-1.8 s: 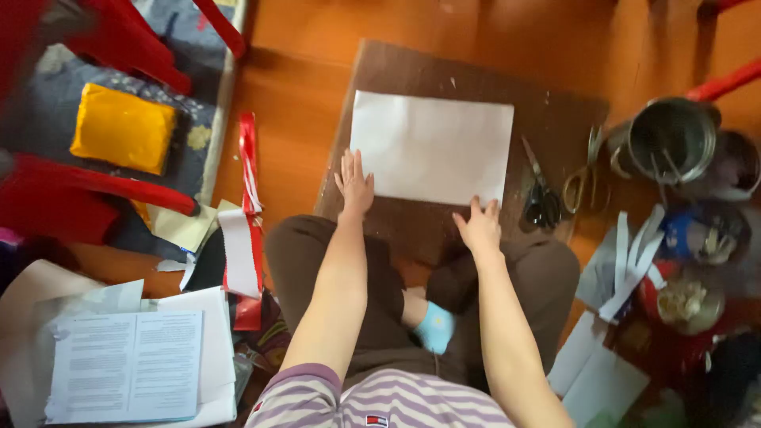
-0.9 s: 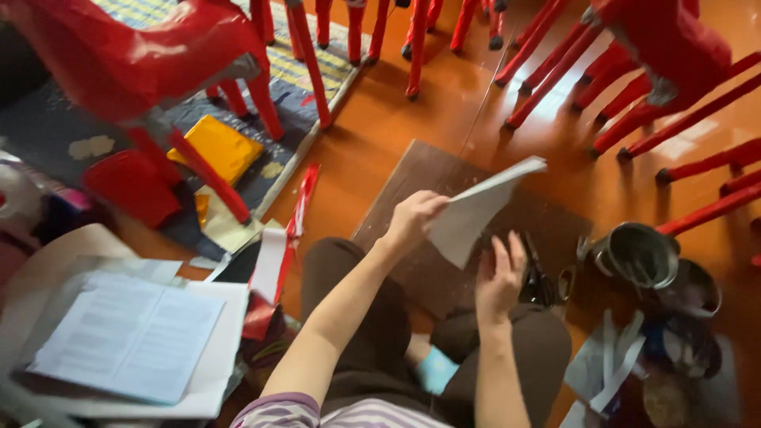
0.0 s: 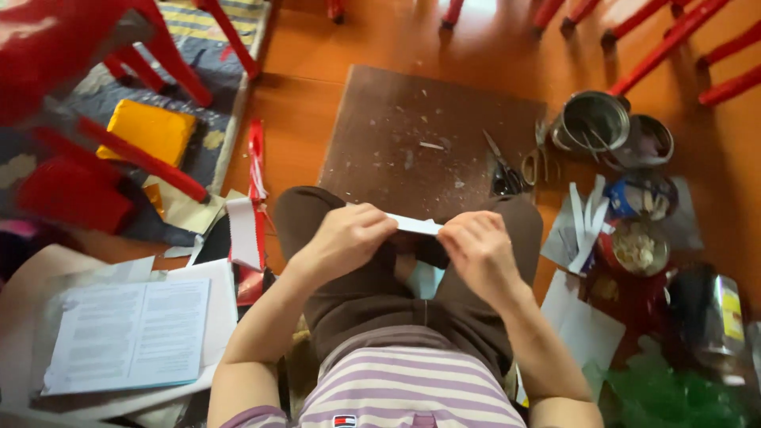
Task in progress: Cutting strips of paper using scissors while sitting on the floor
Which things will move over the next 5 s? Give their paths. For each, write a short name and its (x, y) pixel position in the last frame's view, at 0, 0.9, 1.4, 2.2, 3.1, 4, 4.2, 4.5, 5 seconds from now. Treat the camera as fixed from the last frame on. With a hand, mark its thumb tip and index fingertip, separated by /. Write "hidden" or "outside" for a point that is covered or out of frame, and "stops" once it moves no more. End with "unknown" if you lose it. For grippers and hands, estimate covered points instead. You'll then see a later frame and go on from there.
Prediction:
stack of white paper sheets: (415, 226) (340, 224) (300, 246) (367, 114) (373, 142) (363, 148) stops
gold-handled scissors: (540, 155) (540, 155) (540, 155) (540, 155) (546, 146) (434, 178) (437, 175) (458, 169) (476, 167)
left hand: (388, 226)/(392, 230) (292, 219)/(254, 194) (242, 262)/(215, 233) (399, 185)/(393, 186) (398, 171)/(395, 175) (400, 176)/(397, 181) stops
right hand: (442, 234)/(440, 234) (358, 264)/(335, 243) (365, 227)/(380, 201) (416, 144)/(415, 146) (545, 169)/(556, 148) (437, 191)/(439, 172) (439, 190)/(443, 168) (456, 178)/(463, 161) (428, 157)/(431, 153)

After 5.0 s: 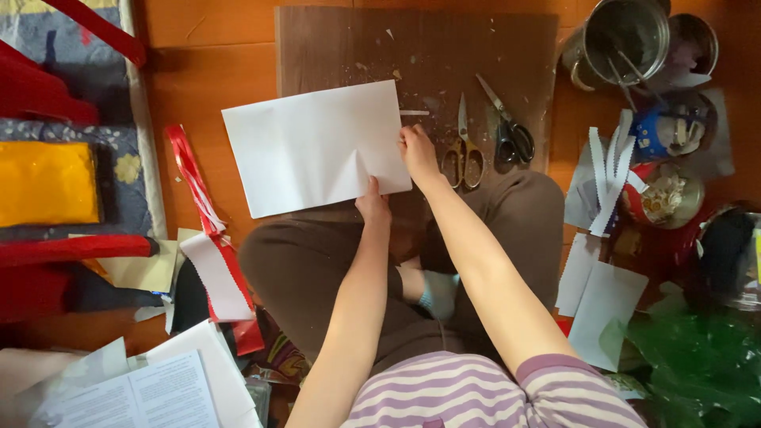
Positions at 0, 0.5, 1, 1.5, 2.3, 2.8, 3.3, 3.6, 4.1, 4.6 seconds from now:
gold-handled scissors: (463, 147) (463, 147) (463, 147) (463, 147) (446, 141) (446, 154) (431, 210) (412, 201) stops
right hand: (398, 145)/(401, 140) (401, 138)/(404, 136) (405, 140)/(408, 134) (501, 121)/(522, 95) (449, 164)/(446, 147) (437, 184)/(457, 149) (426, 200)/(416, 213) (395, 209)/(394, 197) (396, 199)/(394, 195) (401, 198)/(394, 197)

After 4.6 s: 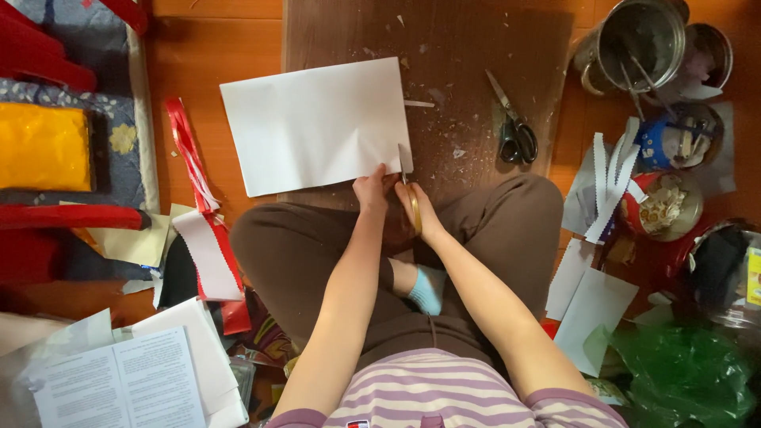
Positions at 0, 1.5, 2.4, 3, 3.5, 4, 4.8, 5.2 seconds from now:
stack of white paper sheets: (316, 126) (336, 138) (347, 146) (338, 146) (321, 130) (318, 127) (320, 131) (328, 133)
gold-handled scissors: (408, 190) (418, 176) (427, 151) (421, 152) (414, 160) (411, 196) stops
left hand: (381, 164)/(379, 175) (392, 176)/(387, 188) (400, 184)/(393, 193) (395, 182)/(390, 193) (381, 159)/(377, 165) (384, 155)/(378, 160) (387, 161)/(385, 171) (391, 170)/(388, 181)
right hand: (402, 188)/(395, 187) (407, 158)/(401, 171) (416, 133)/(411, 145) (405, 141)/(409, 149) (399, 166)/(408, 162) (411, 196)/(405, 192) (394, 199)/(399, 202) (393, 190)/(396, 199)

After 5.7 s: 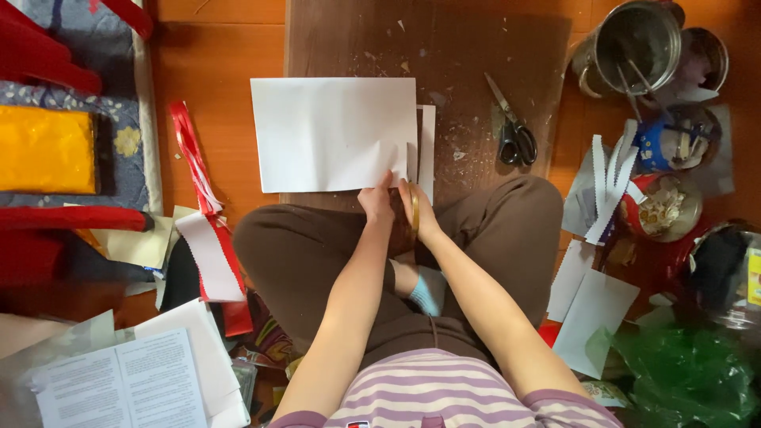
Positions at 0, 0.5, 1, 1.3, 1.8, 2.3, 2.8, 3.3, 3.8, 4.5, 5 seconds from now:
stack of white paper sheets: (334, 134) (339, 140) (333, 140) (333, 139) (336, 144) (340, 144) (340, 150) (341, 150) (330, 140) (332, 126) (329, 135)
gold-handled scissors: (410, 190) (413, 185) (411, 184) (409, 183) (409, 172) (413, 161) (415, 151) (416, 148) (410, 164) (404, 141) (404, 149)
left hand: (392, 171)/(387, 183) (396, 174)/(390, 188) (389, 172)/(384, 190) (387, 169)/(381, 186) (389, 176)/(382, 191) (393, 178)/(387, 191) (394, 183)/(386, 193) (394, 183)/(387, 192) (391, 172)/(384, 175) outside outside
right hand: (398, 183)/(396, 192) (400, 174)/(398, 187) (398, 170)/(393, 176) (396, 169)/(392, 175) (395, 158)/(397, 171) (399, 146)/(400, 159) (401, 134)/(400, 149) (400, 130)/(403, 144) (390, 171)/(398, 164) (403, 150)/(403, 142) (400, 161)/(402, 147)

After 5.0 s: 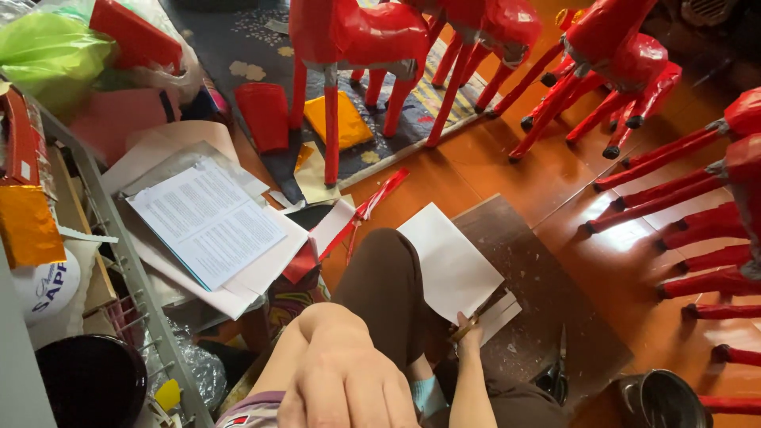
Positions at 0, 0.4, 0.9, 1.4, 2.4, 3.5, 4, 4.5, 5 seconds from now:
gold-handled scissors: (476, 315) (478, 317) (480, 307) (490, 320) (467, 338) (465, 339) (474, 327) (472, 326) (479, 321)
left hand: outside (339, 359)/(375, 361) (491, 227)/(485, 235) (454, 320)/(453, 298) (468, 302)/(457, 303) (468, 310)/(456, 310) (468, 312)/(454, 310) (460, 314)/(448, 312) (469, 310)/(457, 310)
right hand: (468, 317)/(475, 314) (464, 310)/(473, 315) (460, 304)/(466, 305) (476, 312)/(478, 311) (465, 327)/(458, 332) (466, 329)/(456, 329) (471, 310)/(459, 317) (472, 312)/(462, 317) (481, 304)/(469, 312)

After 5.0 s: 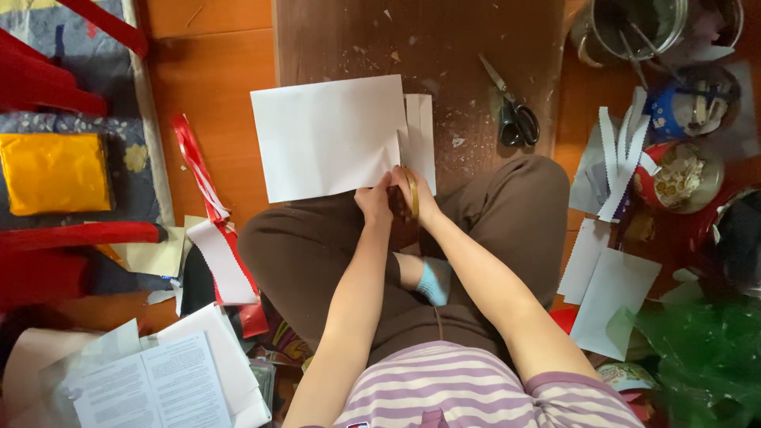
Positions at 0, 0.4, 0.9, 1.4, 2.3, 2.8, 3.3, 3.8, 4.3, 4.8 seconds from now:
stack of white paper sheets: (329, 137) (333, 139) (336, 146) (343, 148) (331, 134) (329, 124) (330, 125) (328, 126) (331, 126) (337, 127)
gold-handled scissors: (408, 180) (409, 171) (410, 160) (412, 148) (405, 147) (421, 195) (410, 188) (410, 187) (412, 193) (409, 185)
left hand: (392, 171)/(385, 181) (392, 174)/(382, 178) (395, 178)/(385, 187) (400, 184)/(387, 190) (381, 169)/(376, 180) (379, 148)/(375, 157) (380, 152)/(373, 159) (378, 152)/(372, 157) (383, 160)/(378, 167) (384, 165)/(377, 171)
right hand: (392, 168)/(393, 180) (396, 157)/(396, 169) (395, 145)/(395, 158) (397, 130)/(397, 145) (388, 165)/(401, 155) (407, 195)/(406, 187) (400, 195)/(393, 185) (400, 190)/(393, 192) (397, 187)/(396, 195) (399, 176)/(390, 178)

